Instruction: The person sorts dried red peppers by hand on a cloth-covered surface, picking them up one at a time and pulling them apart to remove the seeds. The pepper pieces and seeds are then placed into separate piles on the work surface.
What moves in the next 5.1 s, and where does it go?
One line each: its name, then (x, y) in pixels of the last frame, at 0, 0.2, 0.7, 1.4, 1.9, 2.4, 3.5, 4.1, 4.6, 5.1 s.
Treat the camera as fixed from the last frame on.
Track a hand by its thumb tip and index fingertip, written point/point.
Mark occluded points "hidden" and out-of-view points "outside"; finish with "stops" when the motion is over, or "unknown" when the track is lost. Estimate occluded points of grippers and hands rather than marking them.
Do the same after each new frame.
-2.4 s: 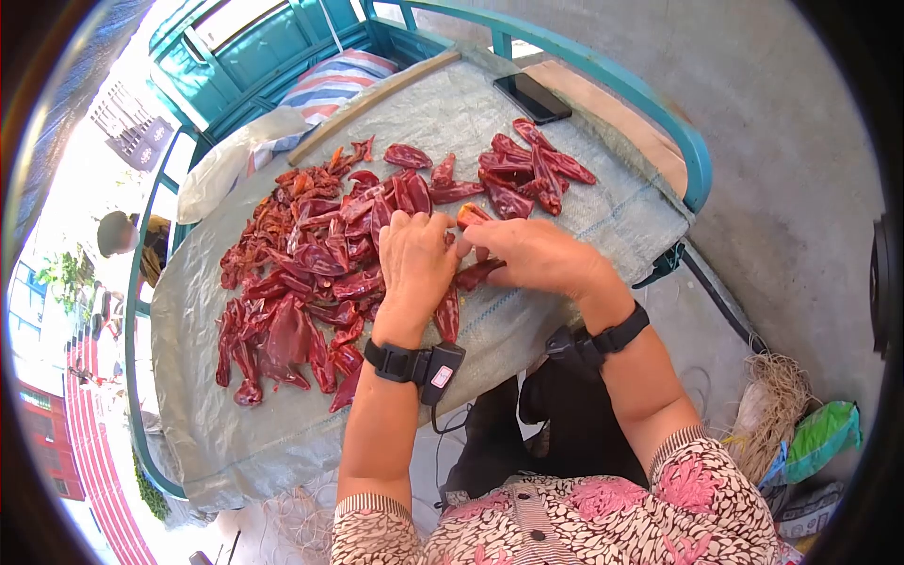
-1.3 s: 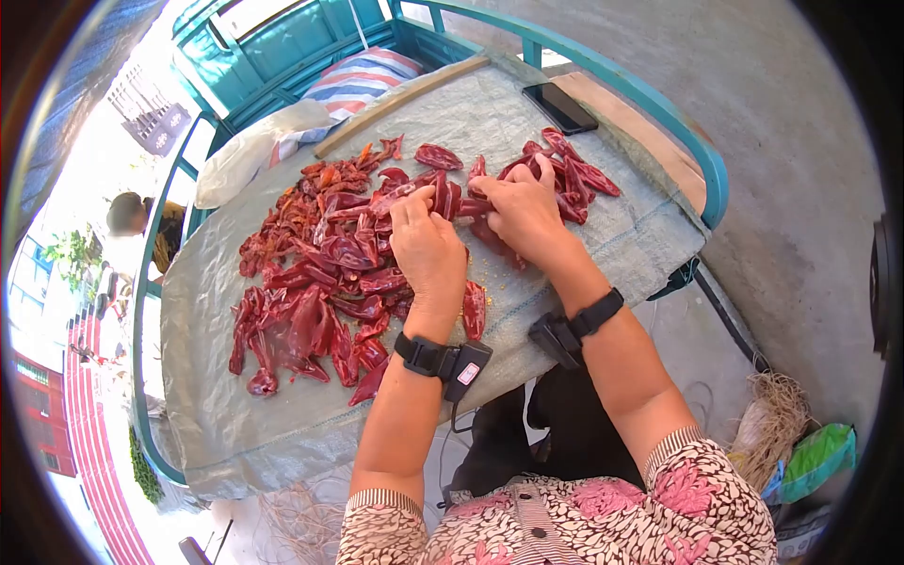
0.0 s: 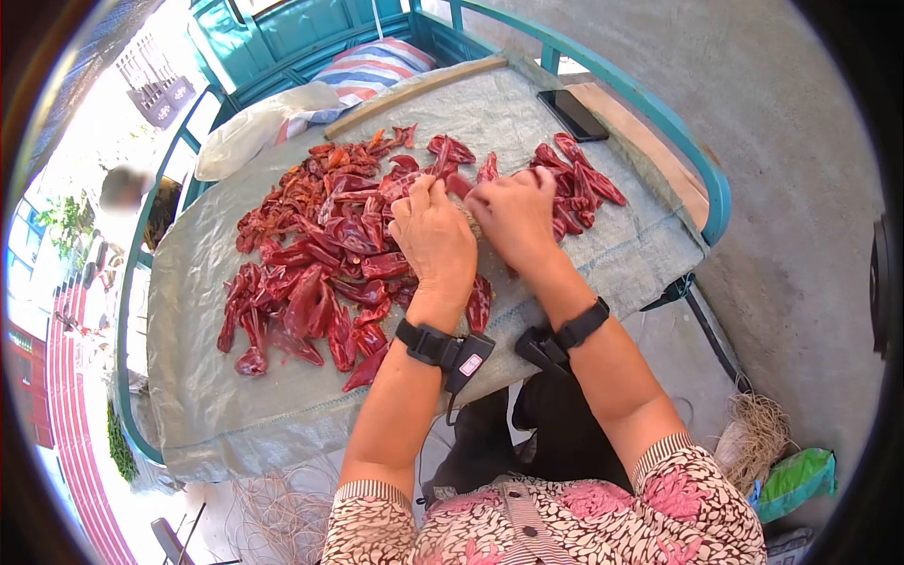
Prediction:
tapered dried red pepper: (452, 150) (452, 150) (452, 150) (440, 143) (459, 141) (485, 126) (500, 134) stops
left hand: (450, 204)/(443, 187) (459, 210)/(458, 199) (456, 222)/(449, 204) (443, 224)/(436, 206) (431, 209)/(420, 194) (480, 215)/(473, 189) (492, 214)/(479, 198) (485, 219)/(474, 208) (487, 225)/(482, 204) (462, 209)/(453, 174)
right hand: (473, 202)/(480, 199) (496, 185)/(499, 175) (530, 177)/(532, 155) (454, 179)/(433, 156) (491, 149)/(485, 136) (503, 121)/(501, 116) (439, 173)/(410, 154) (422, 176)/(410, 165) (471, 156)/(462, 144) (488, 197)/(482, 184)

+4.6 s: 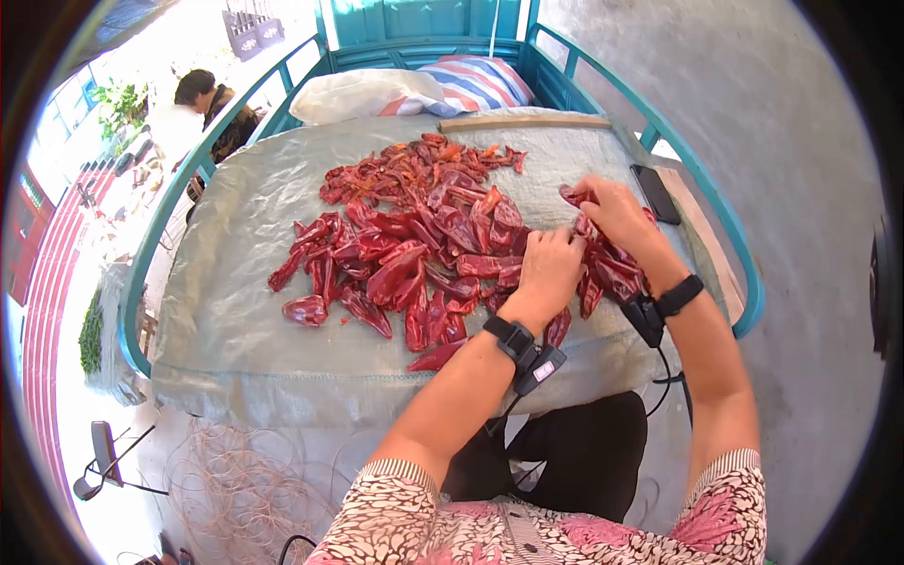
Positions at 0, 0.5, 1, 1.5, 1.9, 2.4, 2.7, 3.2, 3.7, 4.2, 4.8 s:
broad dried red pepper: hidden hidden hidden (542, 183) (580, 194) (573, 205) (594, 225) (625, 222) hidden hidden hidden
left hand: (579, 265)/(581, 245) (570, 243)/(577, 211) (521, 236)/(513, 208) (538, 221)/(535, 203) (582, 234)/(577, 217) (548, 245)/(560, 231) (567, 263)/(579, 253) (539, 275)/(542, 263) (539, 290)/(547, 268) (590, 274)/(602, 251) (576, 259)/(574, 231)
right hand: (583, 202)/(578, 188) (594, 242)/(593, 229) (613, 250)/(621, 234) (588, 249)/(589, 230) (577, 239)/(579, 215) (620, 237)/(629, 231) (613, 228)/(608, 216) (617, 223)/(629, 213) (617, 243)/(625, 222) (598, 251)/(592, 233) (602, 249)/(597, 224)

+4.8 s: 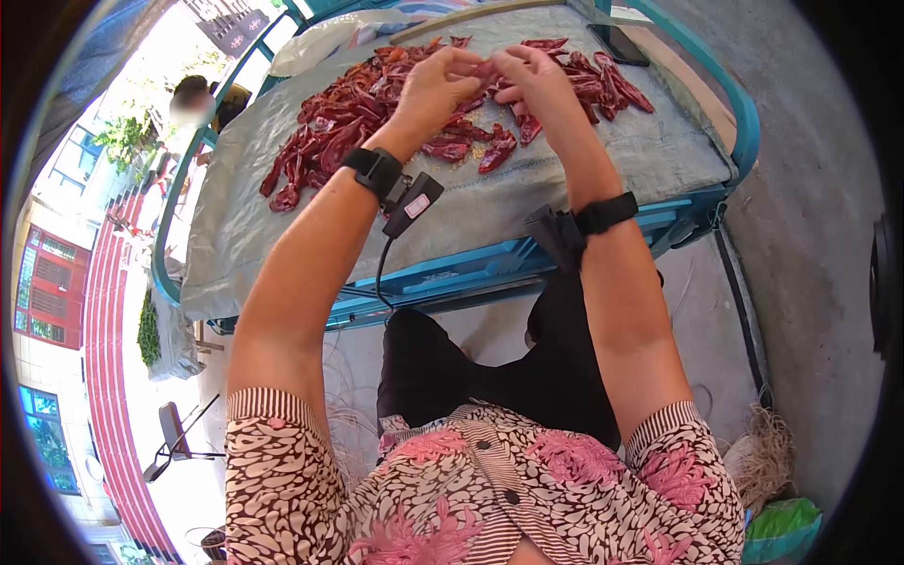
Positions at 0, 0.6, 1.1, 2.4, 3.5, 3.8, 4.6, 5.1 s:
glossy dried red pepper: (497, 153) (501, 137) (461, 97) hidden hidden hidden hidden hidden
slender dried red pepper: hidden hidden hidden hidden (441, 109) (432, 113) (436, 111) (399, 105)
left hand: (480, 80)/(476, 61) (489, 153)/(484, 142) (446, 86)/(450, 74) (448, 113)/(455, 99) (454, 123)/(450, 112) (443, 124)/(444, 112) (446, 123)/(444, 115) (416, 106)/(410, 101)
right hand: (491, 59)/(504, 51) (517, 72)/(525, 59) (477, 84)/(472, 82) (475, 81)/(483, 65) (464, 96)/(459, 88) (443, 94)/(443, 94) (458, 102)/(462, 87) (475, 92)/(467, 65)

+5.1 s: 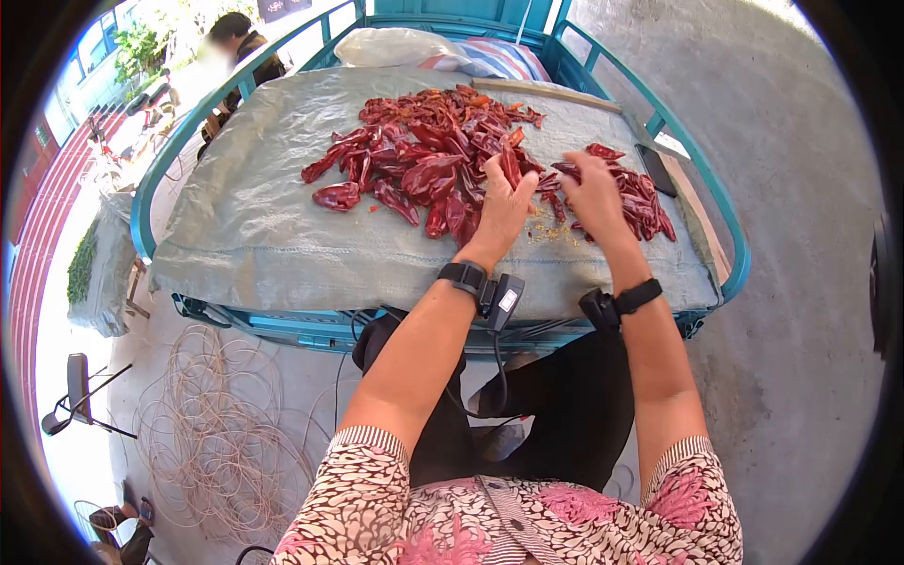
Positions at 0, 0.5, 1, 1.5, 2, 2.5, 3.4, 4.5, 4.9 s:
slender dried red pepper: (510, 164) (529, 174) hidden hidden hidden hidden hidden hidden hidden
left hand: (532, 174)/(517, 164) (532, 200)/(520, 160) (523, 203)/(533, 198) (507, 187)/(514, 172) (486, 164)/(488, 145) (408, 111)/(430, 95) (485, 168)/(476, 165) (496, 223)/(508, 186) (493, 211)/(498, 190)
right hand: (566, 181)/(567, 154) (562, 183)/(557, 169) (527, 174)/(531, 143) (558, 165)/(556, 144) (573, 173)/(576, 158) (488, 205)/(487, 166) (541, 173)/(552, 153) (564, 187)/(591, 158) (547, 189)/(554, 167)

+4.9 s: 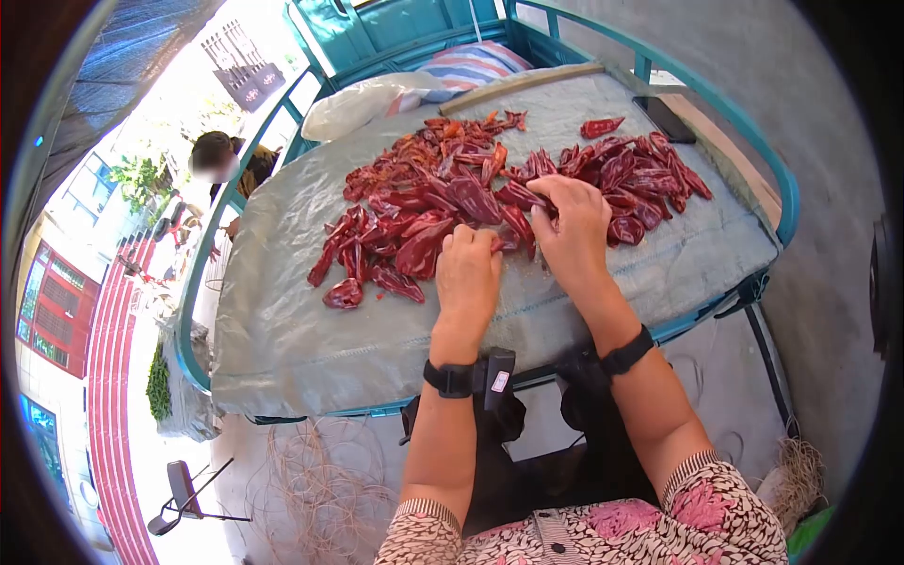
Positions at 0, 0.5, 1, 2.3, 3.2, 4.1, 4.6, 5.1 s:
left hand: (493, 255)/(490, 231) (471, 235)/(455, 201) (489, 218)/(487, 173) (479, 208)/(490, 189) (521, 199)/(524, 181) (480, 247)/(463, 219) (479, 244)/(463, 221) (471, 206)/(439, 191)
right hand: (537, 212)/(535, 186) (505, 258)/(498, 234) (548, 203)/(562, 163) (545, 206)/(551, 176) (526, 206)/(527, 182) (463, 175)/(454, 134) (458, 179)/(458, 163) (457, 170)/(456, 140)

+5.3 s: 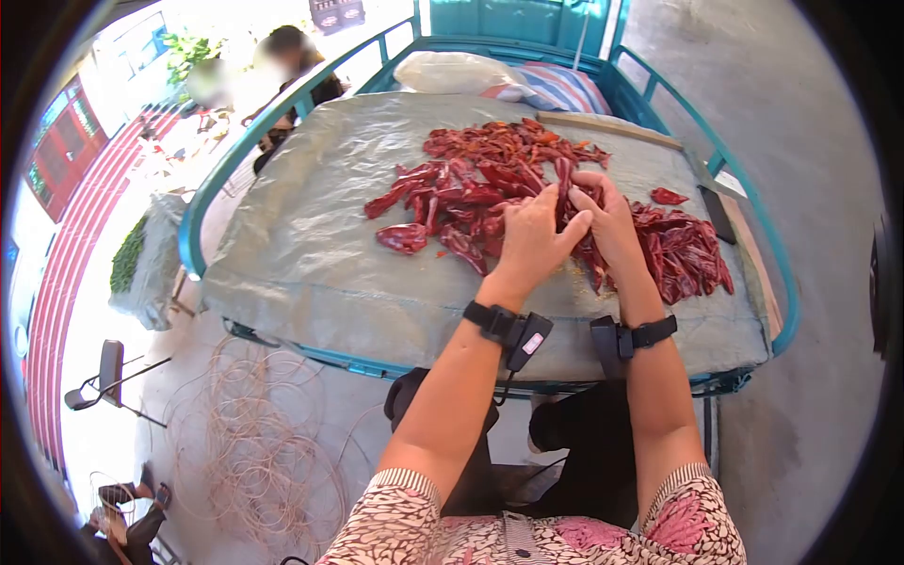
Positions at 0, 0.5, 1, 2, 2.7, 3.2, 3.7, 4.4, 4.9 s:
long dried red pepper: (564, 184) (582, 176) (611, 207) hidden hidden hidden hidden hidden hidden
left hand: (586, 216)/(556, 186) (564, 195)/(561, 184) (586, 226)/(592, 202) (625, 248)/(618, 228) (590, 224)/(582, 207) (571, 215)/(567, 199) (557, 221)/(559, 210) (546, 236)/(551, 223) (566, 229)/(567, 222)
right hand: (573, 191)/(571, 179) (626, 192)/(618, 184) (627, 193)/(626, 184) (662, 184)/(650, 176) (654, 184)/(648, 178) (613, 198)/(614, 187) (608, 206)/(612, 188) (609, 209)/(613, 191) (591, 208)/(601, 184)

